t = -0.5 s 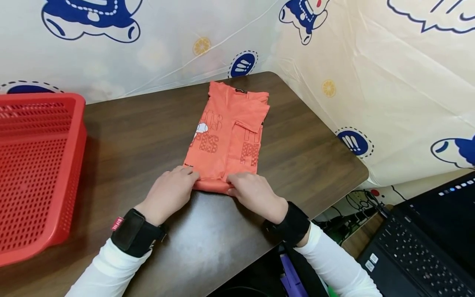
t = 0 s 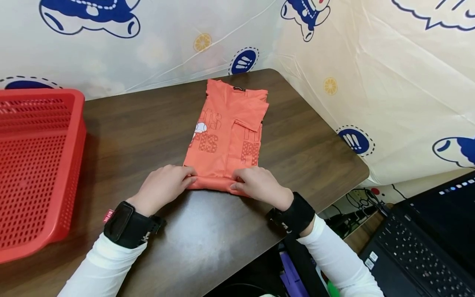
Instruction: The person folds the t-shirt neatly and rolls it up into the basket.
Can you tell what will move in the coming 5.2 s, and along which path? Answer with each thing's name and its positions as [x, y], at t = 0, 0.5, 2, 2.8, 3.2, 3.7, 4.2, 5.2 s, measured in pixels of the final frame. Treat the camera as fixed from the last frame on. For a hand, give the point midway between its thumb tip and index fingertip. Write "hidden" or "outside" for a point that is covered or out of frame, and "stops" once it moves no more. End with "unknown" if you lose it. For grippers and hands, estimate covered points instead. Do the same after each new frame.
orange t-shirt: [229, 138] [227, 141] [227, 137] [220, 142] [220, 142] [220, 140] [220, 138] [216, 138]
right hand: [225, 187] [229, 191] [229, 182] [233, 183] [233, 181] [231, 186] [229, 178] [230, 172]

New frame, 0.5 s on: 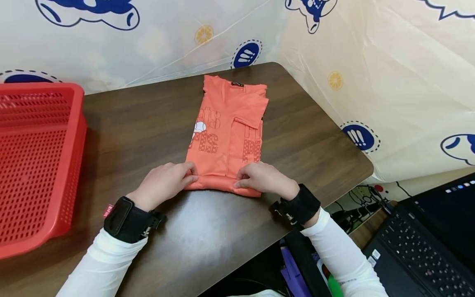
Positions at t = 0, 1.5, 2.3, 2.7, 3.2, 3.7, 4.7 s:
orange t-shirt: [229, 137] [229, 133] [221, 139] [221, 138] [221, 137] [221, 134] [218, 134]
right hand: [230, 188] [230, 179] [234, 180] [234, 178] [232, 183] [230, 175] [231, 169]

